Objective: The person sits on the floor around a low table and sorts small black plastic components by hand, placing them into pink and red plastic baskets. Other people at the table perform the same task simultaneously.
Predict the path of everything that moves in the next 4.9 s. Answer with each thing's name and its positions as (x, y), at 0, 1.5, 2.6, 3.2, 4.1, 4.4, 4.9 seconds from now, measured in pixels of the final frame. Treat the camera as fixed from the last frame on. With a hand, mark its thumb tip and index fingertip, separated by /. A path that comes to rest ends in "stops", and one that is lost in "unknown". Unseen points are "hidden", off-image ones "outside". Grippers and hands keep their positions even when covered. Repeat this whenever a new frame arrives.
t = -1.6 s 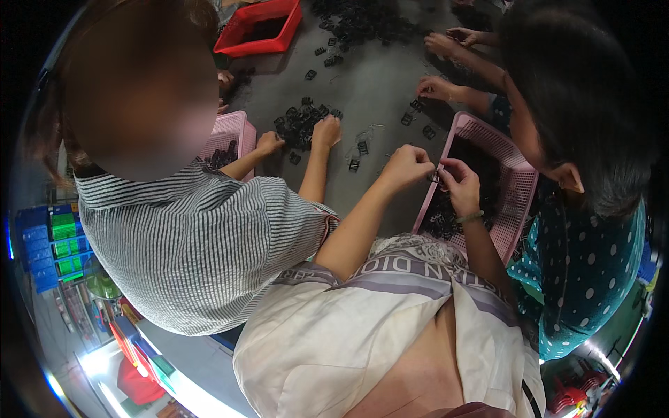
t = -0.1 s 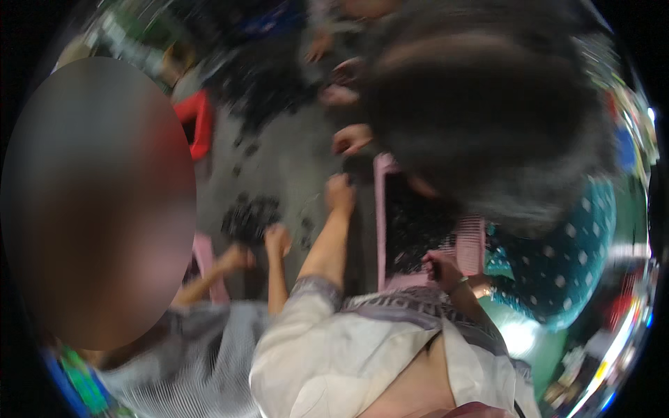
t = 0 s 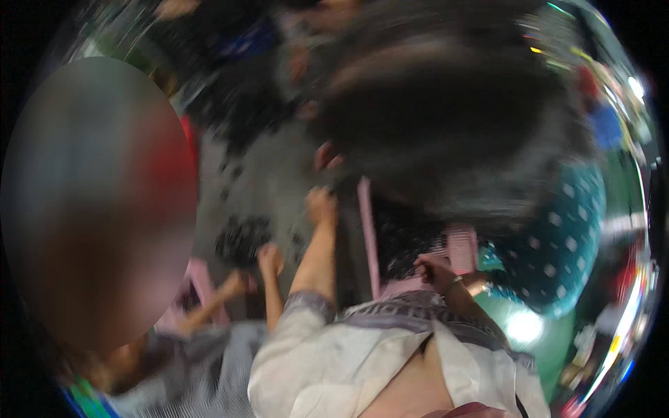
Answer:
black plastic buckle: (330, 222) (330, 222) (318, 225) (351, 277) hidden hidden hidden
black plastic buckle: hidden (303, 249) (310, 268) (310, 268) (310, 268) (312, 265) (321, 256)
left hand: (331, 198)/(326, 191) (311, 250)/(300, 247) (347, 217)/(339, 212) (386, 257)/(379, 242) (332, 252)/(327, 249) (316, 273)/(301, 264) (328, 258)/(320, 255)
right hand: (422, 257)/(419, 264) (413, 249)/(409, 244) (414, 252)/(409, 252) (384, 244)/(379, 243) (408, 240)/(404, 246) (413, 240)/(410, 238) (417, 235)/(413, 233)

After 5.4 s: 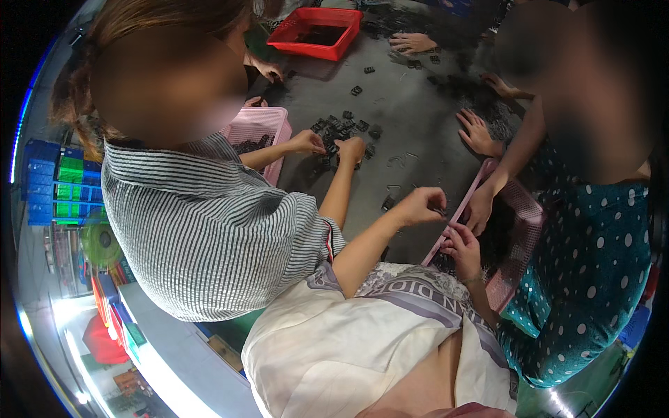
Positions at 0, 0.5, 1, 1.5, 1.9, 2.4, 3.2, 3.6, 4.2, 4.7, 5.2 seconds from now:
black plastic buckle: (439, 210) (455, 221) (447, 228) (446, 229) (454, 234) (454, 239) hidden hidden hidden hidden hidden
black plastic buckle: (388, 203) (388, 203) (388, 203) (388, 203) (388, 203) (388, 203) (388, 203) (389, 203) (447, 208) hidden hidden
left hand: (442, 219)/(441, 210) (448, 230)/(452, 221) (442, 225)/(451, 219) (443, 226)/(451, 220) (448, 225)/(452, 222) (450, 229)/(450, 227) (425, 206)/(428, 199) (405, 221)/(402, 212) (456, 215)/(451, 203) (416, 177)/(402, 157) (389, 151)/(386, 139)
right hand: (453, 231)/(450, 225) (454, 229)/(450, 227) (458, 232)/(456, 226) (458, 233)/(459, 227) (464, 234)/(464, 225) (463, 236)/(464, 226) (469, 241)/(471, 235) (479, 252)/(478, 247) (474, 249)/(470, 247) (474, 265)/(471, 262) (470, 258)/(466, 255)

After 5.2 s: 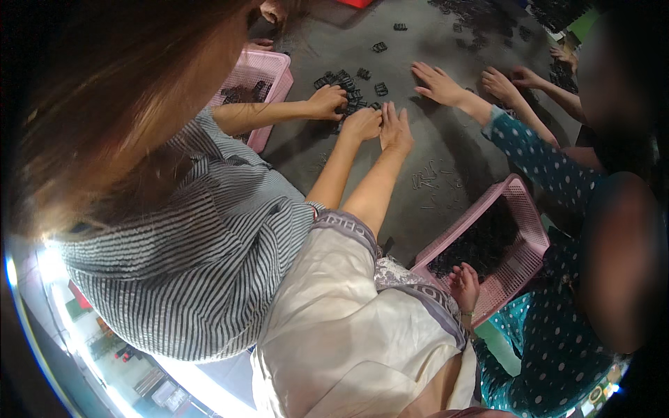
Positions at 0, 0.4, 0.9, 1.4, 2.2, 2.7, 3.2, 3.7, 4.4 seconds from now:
handful of black plastic buckles: (379, 47) (379, 47) (379, 47) (394, 32) (412, 95) (439, 162) (474, 204) (474, 207) (470, 220)
left hand: (407, 128)/(406, 113) (399, 94)/(393, 76) (376, 62)/(367, 52) (391, 45)/(389, 34) (410, 101)/(408, 89) (447, 150)/(448, 144) (482, 213)/(484, 196) (479, 215)/(480, 198) (479, 214)/(474, 208)
right hand: (467, 269)/(464, 264) (466, 271)/(464, 267) (467, 278)/(464, 273) (457, 284)/(456, 280) (459, 261)/(457, 256) (470, 242)/(467, 236) (470, 231)/(469, 221) (467, 226)/(467, 217) (468, 225)/(468, 223)

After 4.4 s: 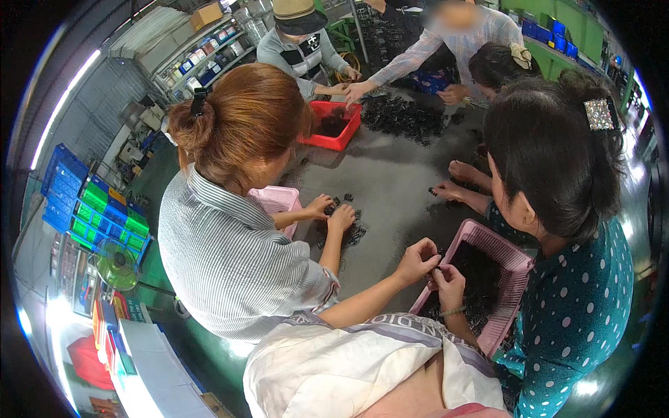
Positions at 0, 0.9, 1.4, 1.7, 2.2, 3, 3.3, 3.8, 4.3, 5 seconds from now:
handful of black plastic buckles: (434, 264) (437, 263) (431, 261) (424, 254) (420, 257) (448, 276) (450, 282) (455, 289) stops
left hand: (438, 257)/(433, 254) (441, 256)/(436, 254) (436, 252)/(431, 248) (425, 249)/(428, 241) (418, 239)/(425, 240) (451, 259)/(455, 262) (456, 267)/(461, 268) (463, 275)/(467, 272) stops
right hand: (435, 270)/(436, 269) (438, 270)/(437, 269) (438, 272)/(438, 271) (439, 272)/(439, 271) (449, 272)/(450, 271) (462, 279)/(460, 275) stops

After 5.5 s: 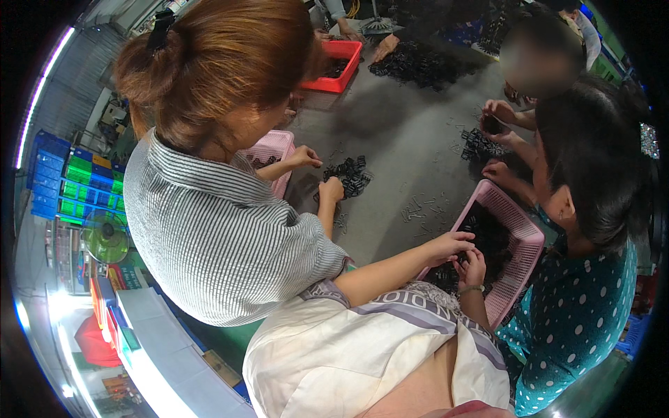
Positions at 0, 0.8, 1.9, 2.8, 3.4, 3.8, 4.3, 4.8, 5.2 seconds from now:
black plastic buckle: hidden hidden (388, 197) (458, 237) hidden hidden hidden hidden hidden
left hand: (472, 246)/(474, 238) (423, 206)/(424, 207) (384, 202)/(382, 194) (458, 247)/(463, 235) (435, 212)/(435, 206) (396, 212)/(387, 206) (406, 211)/(399, 209) (410, 213)/(402, 210) (407, 226)/(407, 223)
right hand: (469, 248)/(469, 247) (470, 260)/(471, 256) (464, 268)/(462, 265) stops

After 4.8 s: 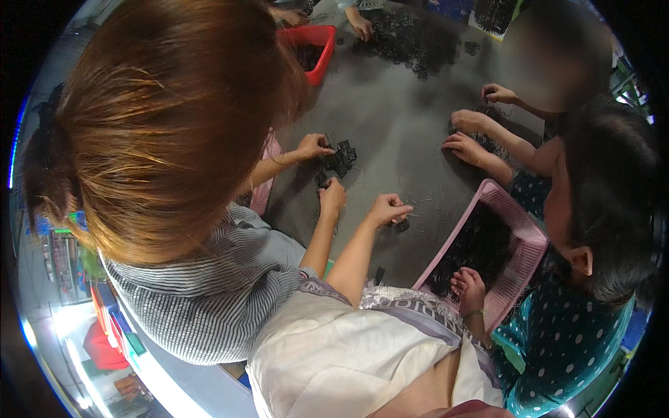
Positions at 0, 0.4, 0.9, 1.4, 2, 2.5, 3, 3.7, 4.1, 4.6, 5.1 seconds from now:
black plastic buckle: (401, 225) (406, 224) (410, 223) (392, 219) (387, 224) (396, 214) (399, 220) (398, 220) (441, 229) (475, 253) (486, 267)
left hand: (408, 211)/(399, 208) (404, 223)/(404, 220) (411, 220)/(405, 216) (399, 206)/(396, 206) (392, 227)/(386, 216) (400, 211)/(392, 213) (400, 217)/(392, 216) (404, 205)/(403, 209) (432, 219)/(433, 217) (461, 247)/(463, 239) (472, 259)/(481, 249)
right hand: (466, 272)/(463, 270) (466, 270)/(463, 268) (468, 268)/(464, 266) (466, 267)/(463, 264) (468, 267)/(465, 264) (468, 267)/(463, 265) (467, 266)/(463, 264) (467, 268)/(463, 265) (449, 249)/(446, 245) (473, 248)/(473, 248) (482, 257)/(483, 256)

